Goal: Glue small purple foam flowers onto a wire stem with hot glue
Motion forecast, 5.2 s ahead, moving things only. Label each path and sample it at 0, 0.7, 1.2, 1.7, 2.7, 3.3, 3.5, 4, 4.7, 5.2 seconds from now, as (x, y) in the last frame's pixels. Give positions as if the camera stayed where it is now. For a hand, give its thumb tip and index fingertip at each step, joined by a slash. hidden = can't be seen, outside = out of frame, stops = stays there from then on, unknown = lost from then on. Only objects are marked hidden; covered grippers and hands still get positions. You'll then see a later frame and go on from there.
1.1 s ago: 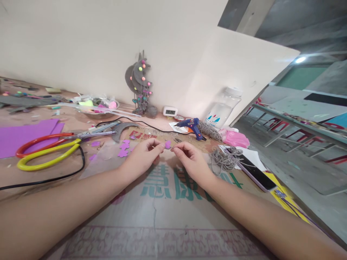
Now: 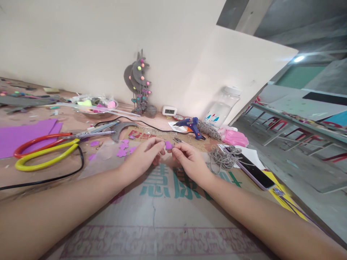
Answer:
left hand: (166, 145)/(165, 150) (167, 143)/(163, 150) (167, 143)/(163, 150) (167, 143)/(163, 150) (167, 145)/(163, 152) (168, 145)/(165, 152) (170, 148)/(166, 153) (168, 151)/(165, 155) (171, 151)/(169, 155) (169, 147)/(166, 151)
right hand: (173, 149)/(174, 158) (177, 146)/(173, 145) (174, 147)/(174, 151) (177, 148)/(174, 145) (177, 145)/(172, 151) (173, 148)/(171, 152) (175, 146)/(173, 152) (170, 151)/(172, 150) (173, 148)/(173, 154) (175, 145)/(173, 150)

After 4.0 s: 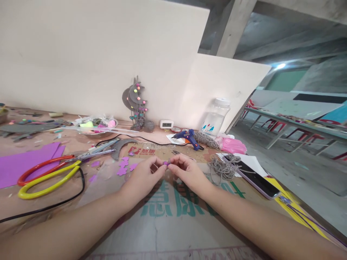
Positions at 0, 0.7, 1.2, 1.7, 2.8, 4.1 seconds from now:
small purple foam flower: (166, 164) (167, 166) (165, 162) (165, 172) (170, 163) (153, 152)
left hand: (166, 166)/(164, 171) (169, 167)/(167, 171) (167, 162)/(164, 166) (166, 173)/(173, 161) (167, 164)/(166, 167) (152, 150)/(150, 157)
right hand: (168, 166)/(170, 165) (171, 163)/(171, 169) (172, 160)/(171, 165) (170, 167)/(169, 173) (174, 160)/(175, 166) unknown

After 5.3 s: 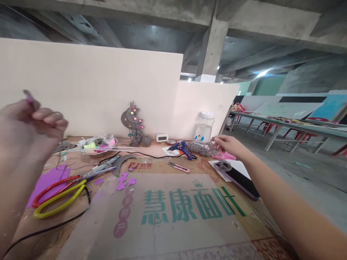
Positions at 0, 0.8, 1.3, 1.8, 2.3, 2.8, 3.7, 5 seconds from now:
small purple foam flower: hidden (163, 165) (156, 157) (120, 128) (119, 125) (160, 178) stops
right hand: (214, 140)/(214, 143) (155, 216)/(140, 195) (161, 207)/(158, 164) (172, 177)/(165, 172) unknown

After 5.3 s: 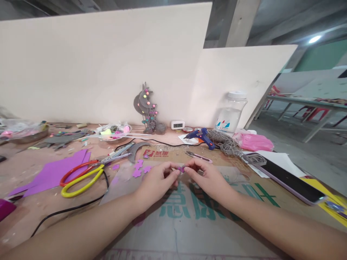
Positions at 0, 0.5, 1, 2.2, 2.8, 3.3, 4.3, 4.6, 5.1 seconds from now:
left hand: (179, 171)/(182, 170) (181, 172)/(181, 172) (181, 171)/(180, 172) (171, 157)/(177, 162) (181, 171)/(182, 169) (182, 170)/(181, 169) (176, 167)/(179, 171) stops
right hand: (185, 168)/(184, 172) (184, 168)/(183, 172) (184, 168)/(183, 172) (187, 167)/(187, 173) (187, 167)/(188, 172) (186, 168)/(186, 173) (186, 165)/(187, 171) (206, 143)/(209, 143) (201, 142)/(204, 136)

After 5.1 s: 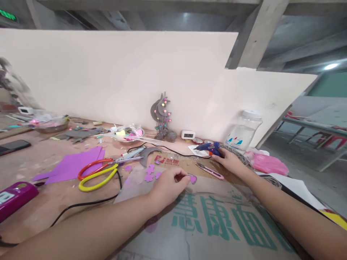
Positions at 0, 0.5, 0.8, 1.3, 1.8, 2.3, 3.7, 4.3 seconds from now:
small purple foam flower: (193, 179) (192, 179) (191, 180) (189, 176) (189, 176) (188, 177) (189, 177) (187, 173)
blue hot glue gun: (210, 149) (222, 148) (228, 151) (229, 179) (224, 189) (221, 188) (221, 187) (239, 176)
left hand: (189, 178)/(190, 183) (188, 177)/(187, 183) (189, 177)/(187, 184) (186, 175)/(184, 182) (185, 175)/(183, 181) (186, 175)/(183, 182) (186, 176)/(184, 182) (185, 172)/(182, 179)
right hand: (212, 156)/(215, 150) (217, 154)/(218, 157) (222, 158)/(220, 155) (221, 183)/(219, 184) (213, 193)/(214, 192) (212, 193)/(210, 186) (212, 191)/(208, 184) (228, 178)/(226, 186)

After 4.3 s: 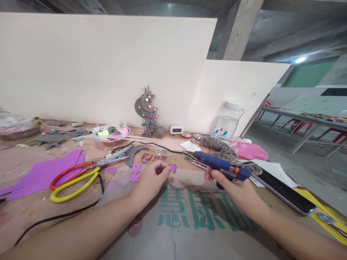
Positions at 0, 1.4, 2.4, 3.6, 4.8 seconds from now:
small purple foam flower: (173, 168) (177, 170) (178, 173) (179, 175) (180, 172)
blue hot glue gun: (221, 166) (204, 145) stops
left hand: (170, 167)/(169, 174) (173, 170)/(175, 176) (174, 169)/(173, 174) (177, 173)/(178, 172) (175, 170)/(175, 176)
right hand: (212, 169)/(210, 176) (182, 172)/(178, 172) (183, 173)/(182, 177) (182, 174)/(181, 178) (184, 172)/(185, 179)

